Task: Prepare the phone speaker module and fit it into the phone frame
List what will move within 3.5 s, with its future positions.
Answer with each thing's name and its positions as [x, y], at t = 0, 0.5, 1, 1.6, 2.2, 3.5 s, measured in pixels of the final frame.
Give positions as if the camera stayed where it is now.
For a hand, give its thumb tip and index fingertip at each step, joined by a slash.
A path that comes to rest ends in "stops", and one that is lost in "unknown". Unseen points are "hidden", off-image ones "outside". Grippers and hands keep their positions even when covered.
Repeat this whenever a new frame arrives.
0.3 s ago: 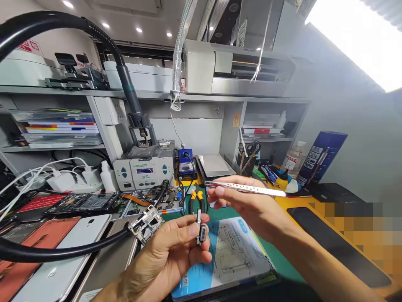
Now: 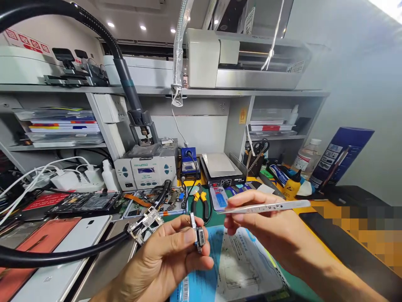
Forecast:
metal tweezers: [265, 207] [265, 231] [265, 233] [271, 244] [271, 245] [275, 255]
left hand: [201, 231]/[204, 224] [203, 228]/[205, 225] [202, 230]/[205, 227] [202, 232]/[206, 231] [202, 233]/[206, 232] [200, 232]/[204, 233]
right hand: [234, 217]/[231, 208] [226, 237]/[229, 232] [226, 240]/[226, 237] [229, 248]/[227, 241] [229, 247]/[228, 242] [232, 257]/[233, 250]

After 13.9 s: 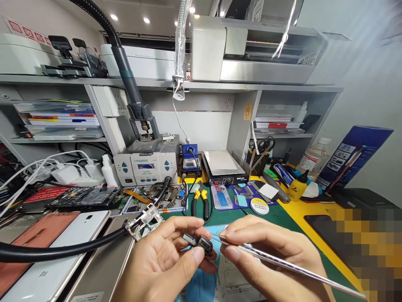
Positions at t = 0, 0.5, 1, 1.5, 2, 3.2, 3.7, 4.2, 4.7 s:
small black phone speaker module: [200, 244] [202, 241] [201, 243] [201, 244] [202, 246] [204, 250] [203, 251] [201, 253] [201, 256]
metal tweezers: [283, 263] [274, 248] [273, 250] [273, 251] [273, 249] [267, 248] [268, 252] stops
left hand: [210, 246]/[205, 227] [208, 243]/[209, 230] [209, 242]/[211, 233] [209, 243]/[212, 233] [211, 241]/[218, 228] [208, 244]/[223, 235] [207, 242]/[219, 230] [207, 238]/[221, 233] [206, 241]/[223, 238]
right hand: [227, 249]/[226, 248] [225, 247]/[224, 245] [225, 250]/[221, 247] [225, 251]/[219, 251] [226, 245]/[221, 246] [224, 250]/[221, 247] [223, 258]/[219, 256] [222, 260]/[218, 261] [225, 255]/[221, 251]

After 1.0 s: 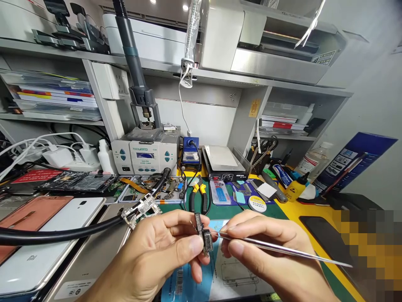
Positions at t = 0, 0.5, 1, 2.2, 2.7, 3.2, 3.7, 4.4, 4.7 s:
small black phone speaker module: [205, 237] [205, 238] [205, 240] [206, 244] [207, 245] [204, 247] [203, 250] stops
left hand: [214, 237]/[214, 227] [214, 238]/[215, 227] [216, 235]/[223, 223] [211, 238]/[226, 230] [211, 236]/[223, 225] [211, 233]/[225, 228] [209, 235]/[227, 233] [208, 236]/[229, 246] [210, 236]/[225, 237]
right hand: [229, 245]/[227, 242] [229, 246]/[225, 247] [230, 241]/[227, 241] [227, 246]/[227, 243] [227, 254]/[224, 252] [226, 256]/[224, 257] [229, 251]/[228, 247] [225, 257]/[224, 259] [227, 251]/[226, 252]

